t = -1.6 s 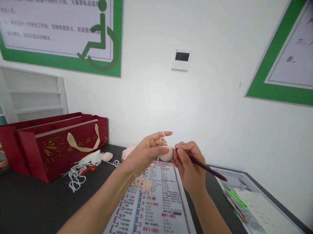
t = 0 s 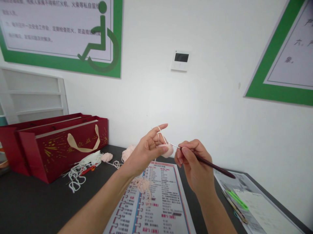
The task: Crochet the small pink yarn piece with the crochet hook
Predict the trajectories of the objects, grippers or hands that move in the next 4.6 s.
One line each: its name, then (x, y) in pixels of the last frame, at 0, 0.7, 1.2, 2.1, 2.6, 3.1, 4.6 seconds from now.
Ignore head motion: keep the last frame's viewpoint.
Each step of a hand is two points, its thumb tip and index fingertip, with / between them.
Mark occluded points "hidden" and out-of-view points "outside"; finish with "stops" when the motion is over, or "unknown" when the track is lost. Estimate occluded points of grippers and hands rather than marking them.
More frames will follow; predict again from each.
crochet hook with dark red handle: (202, 160) (196, 155) (210, 166) (186, 174) (200, 175) (201, 154) (201, 163)
small pink crocheted piece: (167, 151) (166, 150) (165, 150) (164, 151) (160, 145) (163, 151) (159, 156)
left hand: (170, 147)/(168, 125) (170, 147)/(164, 121) (170, 148)/(166, 123) (170, 147)/(164, 127) (166, 142)/(157, 117) (169, 149)/(165, 126) (162, 151)/(170, 136)
right hand: (183, 147)/(185, 152) (184, 144)/(187, 152) (184, 151)/(187, 158) (171, 158)/(169, 157) (177, 155)/(177, 158) (184, 147)/(189, 154) (181, 158)/(184, 158)

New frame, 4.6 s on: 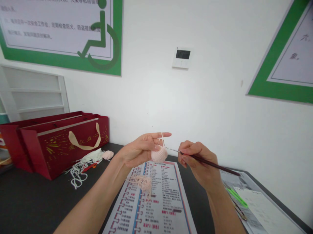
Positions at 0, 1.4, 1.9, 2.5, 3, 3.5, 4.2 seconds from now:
crochet hook with dark red handle: (202, 161) (211, 162) (187, 180) (180, 172) (205, 156) (184, 174) (205, 158)
small pink crocheted piece: (159, 154) (163, 146) (162, 142) (165, 147) (162, 146) (167, 152) (162, 155)
left hand: (162, 148)/(171, 134) (170, 145)/(168, 124) (167, 142)/(168, 128) (172, 143)/(166, 124) (170, 145)/(169, 126) (173, 147)/(174, 131) (166, 150)/(174, 138)
right hand: (182, 156)/(185, 156) (186, 149)/(188, 157) (172, 157)/(172, 161) (171, 153)/(168, 153) (185, 145)/(188, 153) (172, 158)/(171, 157) (185, 154)/(188, 155)

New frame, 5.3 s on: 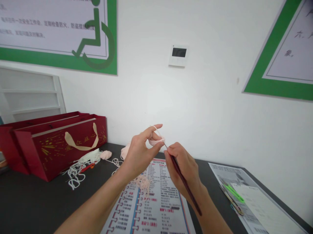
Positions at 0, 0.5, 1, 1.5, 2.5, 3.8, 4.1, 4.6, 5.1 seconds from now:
crochet hook with dark red handle: (181, 176) (173, 170) (200, 155) (188, 150) (202, 156) (180, 172) (176, 173) (201, 152) (181, 171)
small pink crocheted piece: (157, 142) (161, 146) (157, 143) (161, 149) (158, 155) (161, 146) (163, 148) (158, 144) (163, 150)
left hand: (163, 141)/(165, 127) (168, 142)/(168, 129) (164, 142)/(165, 136) (169, 146)/(169, 130) (163, 151)/(171, 137) (168, 145)/(169, 129) (169, 143)/(169, 130) (165, 144)/(168, 135) (169, 145)/(171, 131)
right hand: (167, 154)/(166, 159) (167, 152)/(162, 151) (179, 145)/(181, 153) (176, 145)/(178, 150) (181, 153)/(183, 153) (168, 153)/(166, 157) (167, 153)/(163, 152) (181, 142)/(183, 150) (169, 154)/(169, 154)

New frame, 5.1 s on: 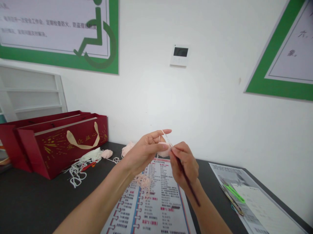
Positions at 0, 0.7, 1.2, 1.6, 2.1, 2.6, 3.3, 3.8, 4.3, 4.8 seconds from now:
crochet hook with dark red handle: (182, 170) (203, 155) (205, 154) (205, 161) (182, 171) (203, 169) (187, 167) (204, 156) (204, 153) (195, 171)
small pink crocheted piece: (164, 150) (159, 155) (160, 147) (159, 145) (163, 148) (159, 143) (163, 148) (159, 153) (162, 150) (159, 145)
left hand: (170, 145)/(172, 131) (164, 151)/(173, 141) (170, 147)/(170, 141) (167, 144)/(170, 133) (171, 143)/(171, 130) (166, 142)/(168, 139) (168, 143)/(170, 131) (163, 150)/(172, 140) (171, 149)/(173, 136) (167, 143)/(170, 135)
right hand: (170, 153)/(170, 153) (185, 153)/(188, 154) (182, 146)/(186, 153) (180, 148)/(183, 156) (170, 154)/(165, 154) (177, 151)/(178, 156) (171, 153)/(171, 151) (184, 154)/(186, 154) (184, 146)/(188, 152) (174, 152)/(176, 158)

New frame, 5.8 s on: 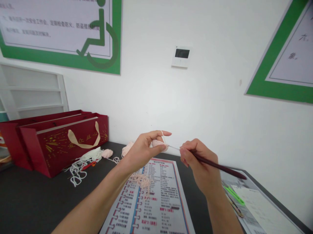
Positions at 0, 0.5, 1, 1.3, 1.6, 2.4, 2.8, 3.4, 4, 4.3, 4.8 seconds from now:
crochet hook with dark red handle: (205, 161) (179, 173) (198, 156) (201, 155) (202, 158) (204, 161) (186, 172) (194, 175) (189, 168) (186, 170) (202, 156)
small pink crocheted piece: (160, 146) (164, 148) (159, 149) (159, 153) (157, 155) (159, 147) (162, 148) (158, 143) (163, 148) (163, 149) (159, 152)
left hand: (168, 145)/(171, 136) (172, 144)/(171, 128) (164, 144)/(170, 133) (163, 149)/(172, 138) (162, 150)/(173, 140) (167, 147)/(171, 145) (171, 147)/(174, 134) (167, 142)/(169, 136) (171, 145)/(171, 128) (168, 144)/(171, 135) (164, 149)/(172, 136)
right hand: (182, 149)/(184, 158) (168, 153)/(166, 152) (180, 150)/(181, 149) (182, 151)/(185, 151) (183, 155)/(185, 155) (180, 148)/(183, 156) (171, 153)/(168, 156) (173, 156)/(172, 160) (169, 150)/(169, 152) (171, 155)/(170, 153) (182, 152)/(184, 152)

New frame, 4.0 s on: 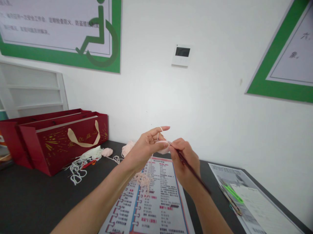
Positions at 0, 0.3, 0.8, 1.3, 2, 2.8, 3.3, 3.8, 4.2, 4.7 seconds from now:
crochet hook with dark red handle: (189, 167) (186, 169) (202, 155) (202, 152) (198, 166) (190, 174) (198, 148) (189, 167) (202, 154) (206, 159)
small pink crocheted piece: (163, 147) (163, 148) (159, 151) (160, 154) (159, 144) (159, 141) (165, 148) (164, 146) (158, 148) (158, 153)
left hand: (171, 143)/(171, 127) (169, 143)/(172, 133) (164, 148)/(172, 135) (167, 153)/(174, 140) (166, 143)/(171, 133) (168, 140)/(169, 128) (173, 146)/(173, 131) (169, 141)/(170, 128) (163, 143)/(170, 132) (162, 148)/(174, 139)
right hand: (170, 149)/(169, 151) (171, 153)/(171, 152) (182, 151)/(184, 151) (187, 147)/(192, 153) (175, 150)/(178, 157) (172, 155)/(171, 159) (184, 142)/(186, 150) (173, 151)/(174, 151) (183, 148)/(184, 149) (185, 154)/(188, 155)

